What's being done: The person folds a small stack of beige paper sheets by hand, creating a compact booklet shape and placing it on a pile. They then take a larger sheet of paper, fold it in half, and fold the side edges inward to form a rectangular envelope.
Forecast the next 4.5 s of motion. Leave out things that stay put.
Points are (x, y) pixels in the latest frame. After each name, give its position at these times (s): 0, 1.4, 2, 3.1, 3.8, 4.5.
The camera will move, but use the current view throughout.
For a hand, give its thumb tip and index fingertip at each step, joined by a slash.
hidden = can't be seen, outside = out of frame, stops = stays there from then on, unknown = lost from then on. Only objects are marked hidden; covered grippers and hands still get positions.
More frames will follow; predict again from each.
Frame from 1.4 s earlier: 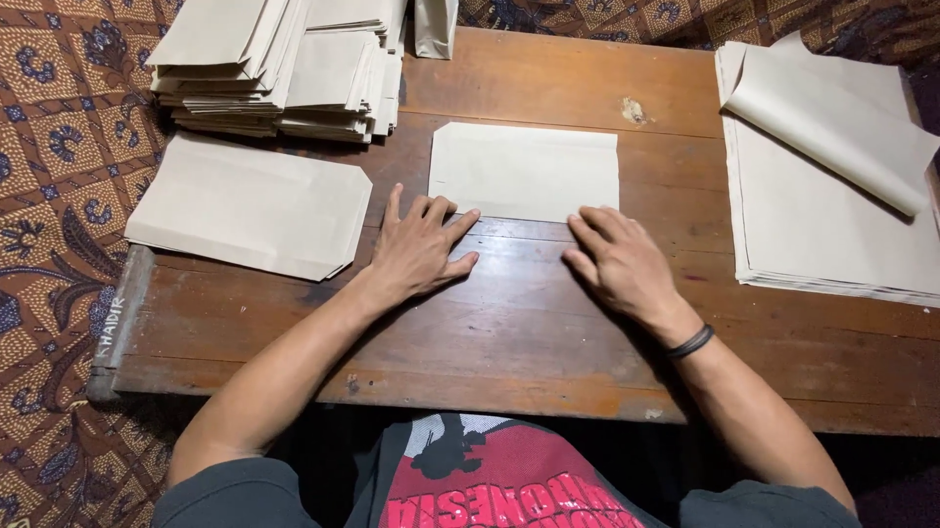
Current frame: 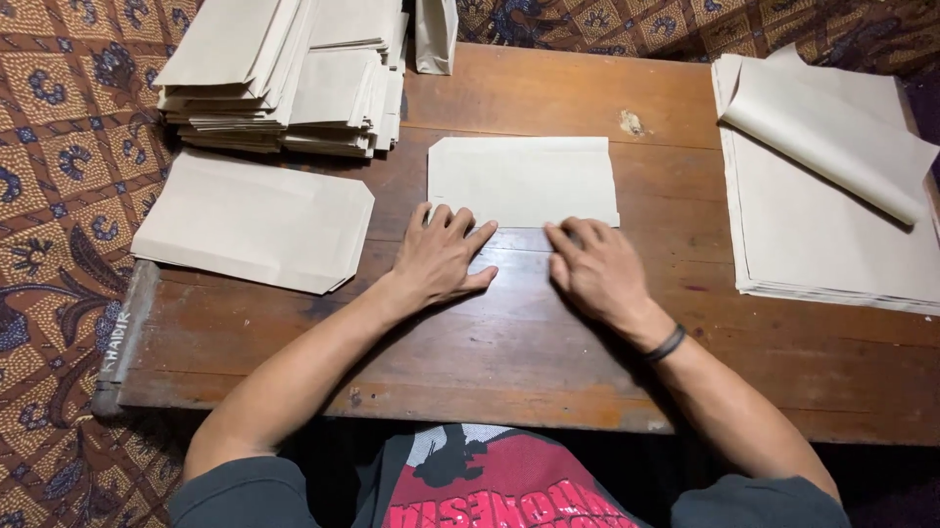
beige folded paper envelope: (523, 182) (520, 180) (526, 183) (527, 193) (562, 268) (550, 265)
left hand: (495, 270)/(492, 226) (453, 249)/(449, 222) (462, 233)/(467, 210) (534, 290)/(538, 245) (478, 227)/(483, 208) (460, 227)/(464, 215)
right hand: (554, 257)/(548, 229) (577, 255)/(589, 213) (501, 238)/(505, 221) (600, 178)/(604, 175) (513, 227)/(524, 213) (616, 214)/(624, 205)

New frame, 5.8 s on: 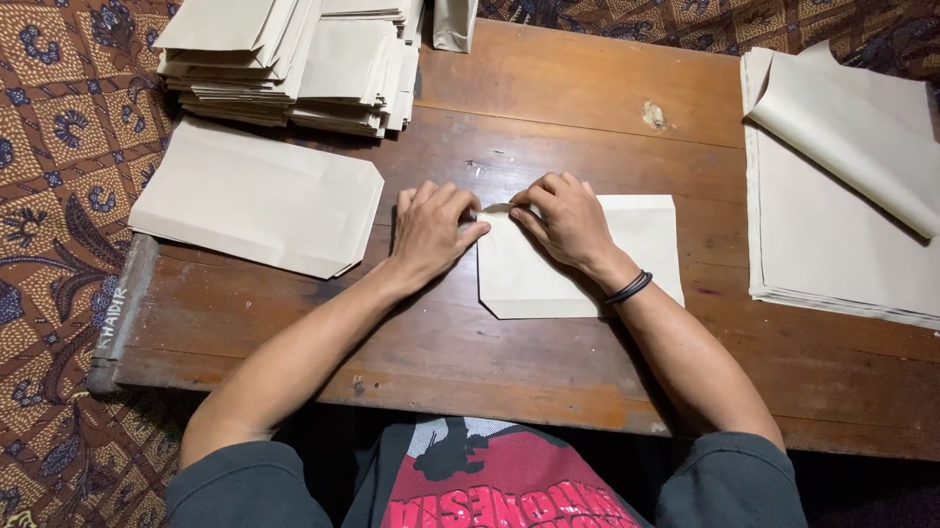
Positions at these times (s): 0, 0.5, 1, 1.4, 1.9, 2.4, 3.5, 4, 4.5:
beige folded paper envelope: (579, 258) (581, 257) (583, 259) (582, 262) (591, 225) (575, 225) (529, 211) (512, 181) (511, 178)
left hand: (485, 228)/(478, 213) (486, 225)/(479, 217) (487, 224)/(483, 222) (490, 227)/(485, 223) (530, 315)/(509, 298) (532, 318)/(513, 313) (506, 225)/(497, 221) (513, 214)/(509, 204) (540, 266)/(553, 214)
right hand: (517, 212)/(518, 205) (517, 216)/(520, 214) (524, 220)/(517, 220) (529, 225)/(519, 224) (535, 270)/(522, 261) (545, 298)/(530, 286) (556, 294)/(557, 291) (585, 249)/(589, 226) (573, 257)/(574, 224)

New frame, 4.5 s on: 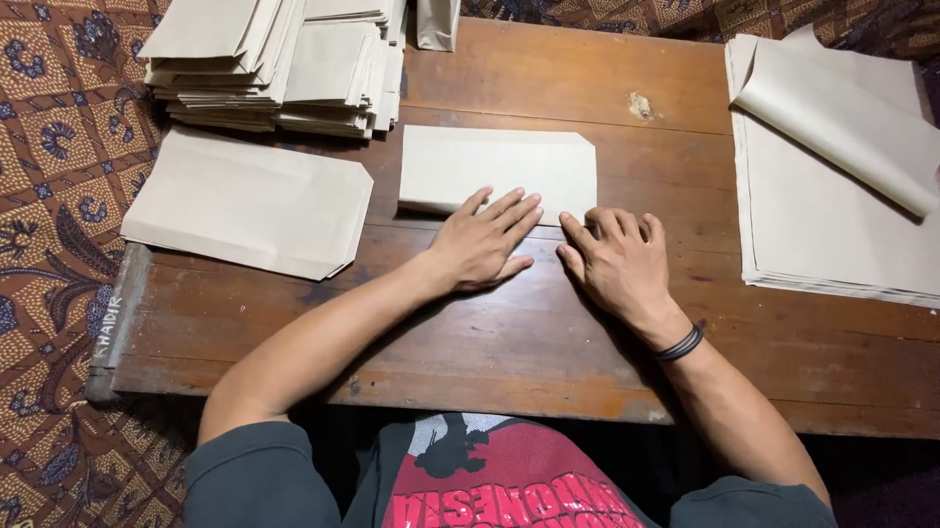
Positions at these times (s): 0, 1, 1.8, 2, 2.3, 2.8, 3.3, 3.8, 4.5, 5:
left hand: (531, 261)/(542, 209) (526, 268)/(528, 213) (472, 271)/(474, 214) (471, 272)/(472, 215) (446, 269)/(440, 214) (476, 267)/(460, 202) (535, 276)/(528, 225) (436, 254)/(432, 215) (456, 260)/(439, 215) (518, 260)/(512, 220)
right hand: (563, 251)/(564, 218) (544, 255)/(536, 222) (546, 256)/(539, 224) stops

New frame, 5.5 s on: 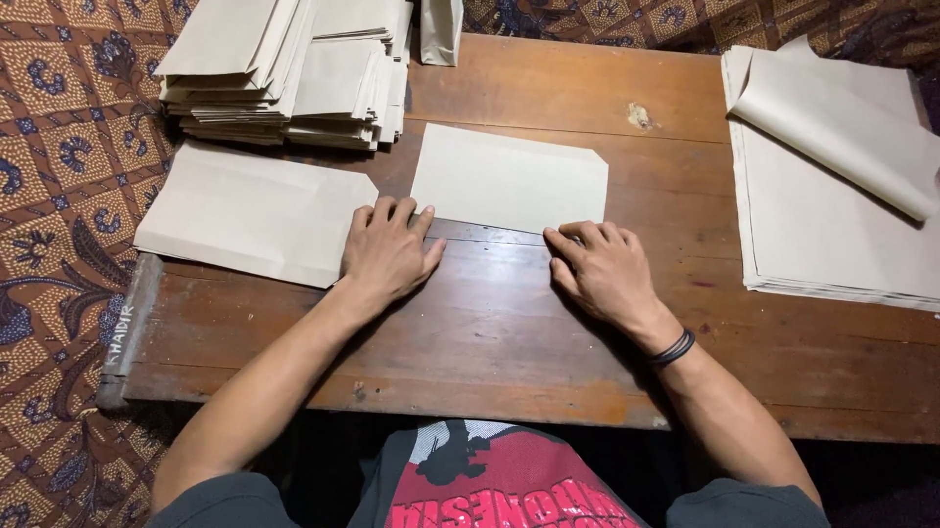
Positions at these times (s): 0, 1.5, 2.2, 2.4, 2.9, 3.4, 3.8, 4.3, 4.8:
beige folded paper envelope: (511, 180) (553, 211) (562, 219) (563, 218) (566, 222) (571, 221) (568, 226) (566, 215) (566, 212)
left hand: (441, 241)/(429, 215) (516, 297)/(511, 267) (490, 259)/(483, 262) (491, 256)/(483, 257) (487, 279)/(477, 259) (479, 262)/(467, 261) (468, 255)/(465, 257) (473, 255)/(468, 250) (478, 256)/(468, 251)
right hand: (556, 260)/(550, 231) (541, 281)/(542, 246) (529, 275)/(531, 251) (524, 271)/(517, 253) (524, 267)/(525, 262) (528, 263)/(530, 259) (494, 264)/(501, 261) (486, 250)/(502, 251) (483, 251)/(504, 248)

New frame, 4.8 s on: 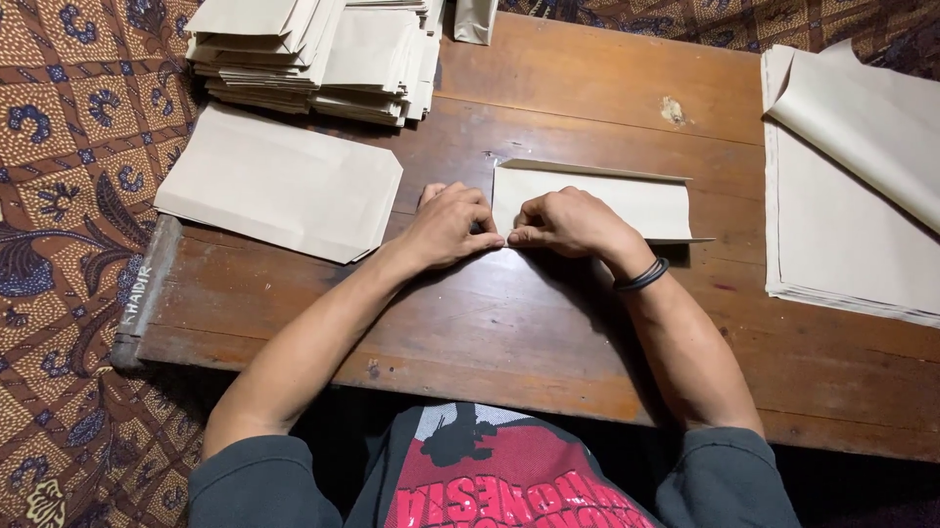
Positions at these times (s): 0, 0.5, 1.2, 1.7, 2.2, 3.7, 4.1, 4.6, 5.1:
left hand: (499, 242)/(489, 237) (502, 242)/(491, 236) (505, 243)/(500, 239) (503, 243)/(502, 243) (497, 262)/(504, 252) (498, 262)/(512, 248) (504, 263)/(506, 247) (505, 264)/(512, 246) (502, 251)/(507, 219)
right hand: (507, 237)/(527, 236) (513, 240)/(533, 237) (513, 243)/(534, 238) (515, 244)/(534, 238) (517, 245)/(535, 239) (685, 271)/(700, 256) (616, 248)/(619, 212) (615, 280)/(609, 258) (642, 260)/(652, 225)

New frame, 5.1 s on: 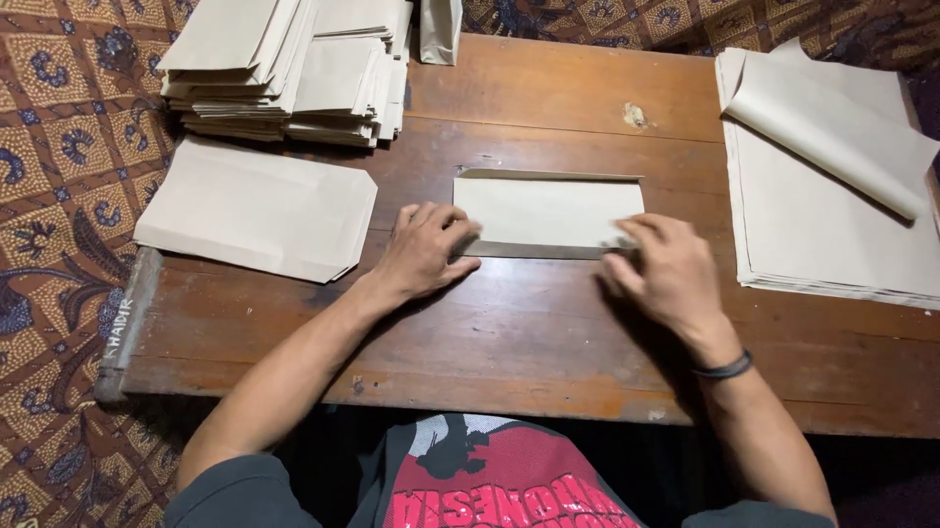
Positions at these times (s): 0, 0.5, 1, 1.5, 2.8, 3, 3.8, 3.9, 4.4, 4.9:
beige folded paper envelope: (549, 214) (556, 211) (537, 191) (540, 203) (538, 190) (536, 173) (520, 180) stops
left hand: (477, 259)/(479, 228) (480, 239)/(480, 229) (458, 218)/(460, 217) (470, 265)/(465, 243) (444, 205)/(447, 202) (401, 183)/(409, 179) (389, 174)/(397, 169) stops
right hand: (613, 258)/(618, 223) (544, 250)/(547, 241) (646, 214)/(643, 207) (667, 193)/(662, 185) (665, 203)/(663, 159) (655, 203)/(659, 165) (607, 196)/(639, 154) (610, 198)/(637, 160) (610, 197)/(644, 152) (602, 199)/(636, 154)

